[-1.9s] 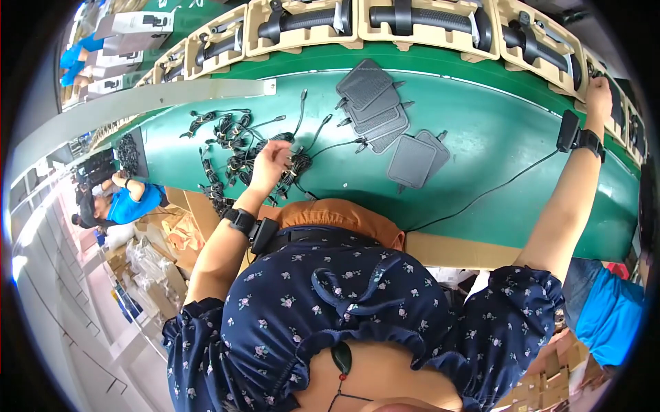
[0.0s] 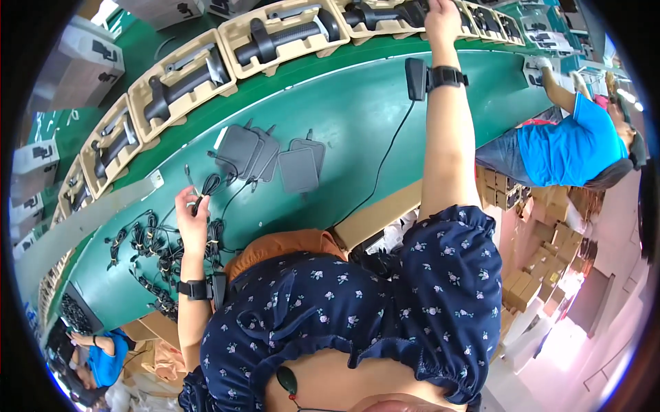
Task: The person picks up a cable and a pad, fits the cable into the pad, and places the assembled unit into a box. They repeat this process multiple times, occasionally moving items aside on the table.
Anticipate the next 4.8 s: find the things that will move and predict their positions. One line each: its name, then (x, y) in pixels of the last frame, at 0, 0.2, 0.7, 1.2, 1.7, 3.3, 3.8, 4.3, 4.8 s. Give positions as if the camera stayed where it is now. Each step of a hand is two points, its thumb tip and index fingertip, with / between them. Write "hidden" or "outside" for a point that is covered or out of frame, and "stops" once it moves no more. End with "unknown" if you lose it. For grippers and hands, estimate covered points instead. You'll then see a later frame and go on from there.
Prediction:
black square pad: (298, 170) (298, 170) (298, 170) (298, 170) (298, 170) (298, 170) (298, 170) (298, 170) (254, 193)
bundled black cable: (205, 192) (204, 191) (187, 208) (188, 205) (167, 196) (389, 3) outside hidden hidden
bundled black cable: (214, 239) (214, 239) (214, 239) (214, 239) hidden (188, 249) (189, 262) (189, 252) (195, 230)
left hand: (205, 200)/(191, 188) (203, 202)/(189, 189) (185, 218)/(173, 205) (187, 216)/(172, 199) (184, 226)/(155, 190) (191, 263)/(186, 266) (191, 273)/(187, 276) (186, 272)/(182, 273) (205, 260)/(187, 248)
right hand: (422, 10)/(424, 9) outside outside outside (170, 202)/(159, 183) outside outside (281, 91)/(293, 71) (261, 184)/(251, 159)

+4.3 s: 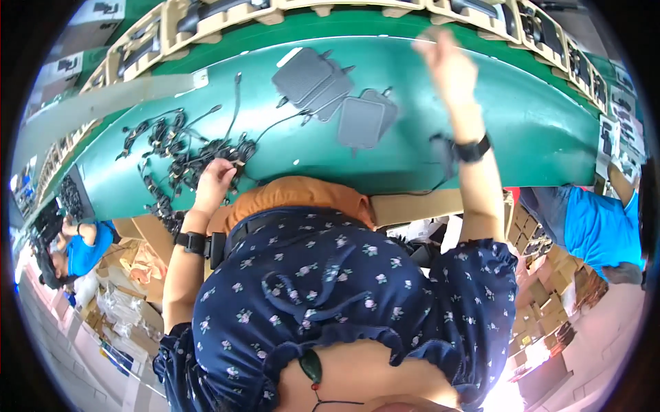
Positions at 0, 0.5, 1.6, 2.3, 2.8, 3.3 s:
black square pad: (360, 123) (373, 111) (465, 69) (494, 42) (517, 20) (517, 20)
bundled black cable: (241, 156) (250, 144) (260, 131) (279, 119) (272, 139) (310, 82)
left hand: (232, 171)/(228, 170) (258, 168)/(246, 148) (249, 139)/(248, 128) (263, 134)/(262, 121) (275, 150)/(259, 118) (298, 172)/(303, 176)
right hand: (415, 46)/(432, 35) (352, 120)/(357, 91) (477, 73)/(483, 83) (531, 21)/(539, 17) (286, 136)/(271, 109) (328, 73)/(295, 88)

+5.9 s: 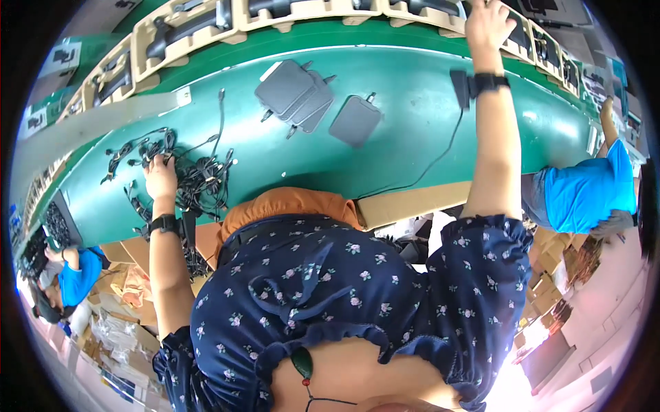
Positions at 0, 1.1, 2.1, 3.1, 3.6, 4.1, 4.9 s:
black square pad: (355, 121) (359, 123) hidden (420, 3) hidden hidden hidden
bundled black cable: (155, 156) (146, 163) (226, 128) (259, 103) (343, 56) hidden hidden
left hand: (171, 161)/(162, 159) (143, 156)/(135, 159) (224, 125)/(217, 126) (264, 175)/(267, 183) (240, 126)/(234, 114) (217, 136)/(205, 116) (216, 143)/(202, 120)
right hand: (463, 7)/outside (364, 122)/(356, 94) (464, 9)/outside (263, 100)/(242, 115) (335, 65)/(348, 47) outside outside

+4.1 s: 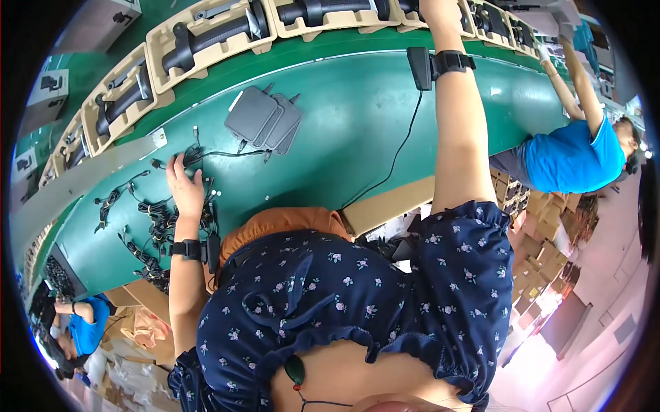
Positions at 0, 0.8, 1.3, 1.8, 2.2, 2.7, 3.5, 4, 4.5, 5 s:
black square pad: (251, 113) (251, 113) (251, 113) (249, 117) (278, 65) (412, 8) hidden hidden hidden (441, 2)
bundled black cable: (188, 158) (183, 164) (190, 156) (198, 172) (185, 175) (206, 163) (223, 157) (219, 165) (220, 165) (233, 176)
left hand: (196, 171)/(181, 153) (196, 178)/(179, 159) (201, 172)/(185, 150) (200, 185)/(191, 179) (190, 184)/(178, 178) (211, 174)/(198, 163) (223, 169)/(214, 156) (220, 177)/(211, 164) (223, 176)/(214, 163) (245, 180)/(230, 158)
right hand: outside outside outside (262, 119)/(241, 97) (290, 59)/(296, 49) outside outside outside outside (238, 181)/(216, 156)

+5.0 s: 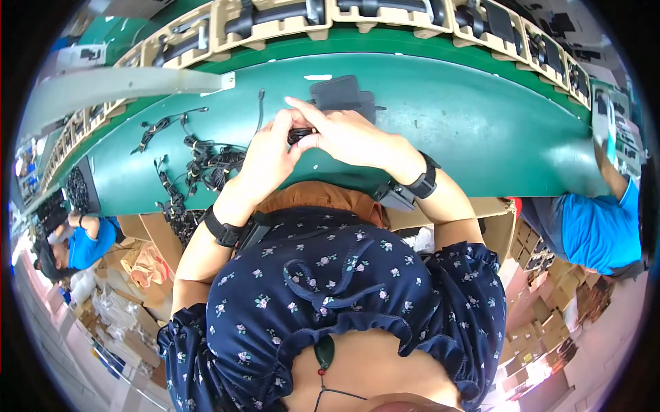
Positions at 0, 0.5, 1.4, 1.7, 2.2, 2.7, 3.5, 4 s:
black square pad: (334, 92) (334, 92) (334, 92) (334, 92) (334, 92) (334, 92) (334, 103) (329, 110)
bundled black cable: (300, 135) (308, 93) (490, 19) (498, 30) hidden hidden hidden hidden
bundled black cable: hidden (183, 162) (207, 147) (208, 152) (197, 155) (200, 156) (218, 131) (290, 100)
left hand: (309, 144)/(303, 118) (322, 167)/(322, 164) (199, 149)/(201, 133) (198, 156)/(201, 139) (197, 156)/(194, 145) (187, 165)/(192, 151) (227, 138)/(225, 136) (292, 106)/(293, 104)
right hand: (305, 141)/(290, 111) (315, 76)/(287, 83) (482, 20)/(485, 19) (508, 16)/(509, 19) (497, 20)/(500, 18) (487, 22)/(493, 15) (357, 123)/(336, 96) (345, 102)/(338, 97)

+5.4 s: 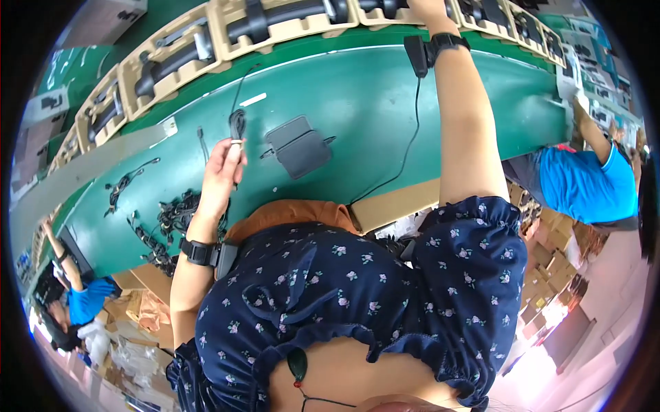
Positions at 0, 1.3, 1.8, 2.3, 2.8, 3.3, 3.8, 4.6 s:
bundled black cable: (237, 136) (247, 157) (425, 3) (446, 11) hidden hidden hidden hidden
bundled black cable: hidden hidden (174, 201) (171, 204) (171, 205) (172, 206) (173, 202) (211, 176)
left hand: (241, 148)/(243, 142) (228, 172)/(234, 167) (177, 207)/(165, 204) (176, 210)/(165, 207) (174, 213)/(164, 209) (176, 213)/(166, 211) (177, 205)/(166, 205) (216, 179)/(206, 166)
right hand: outside (251, 167)/(244, 146) outside/(420, 5) outside outside outside (309, 149)/(291, 123) outside

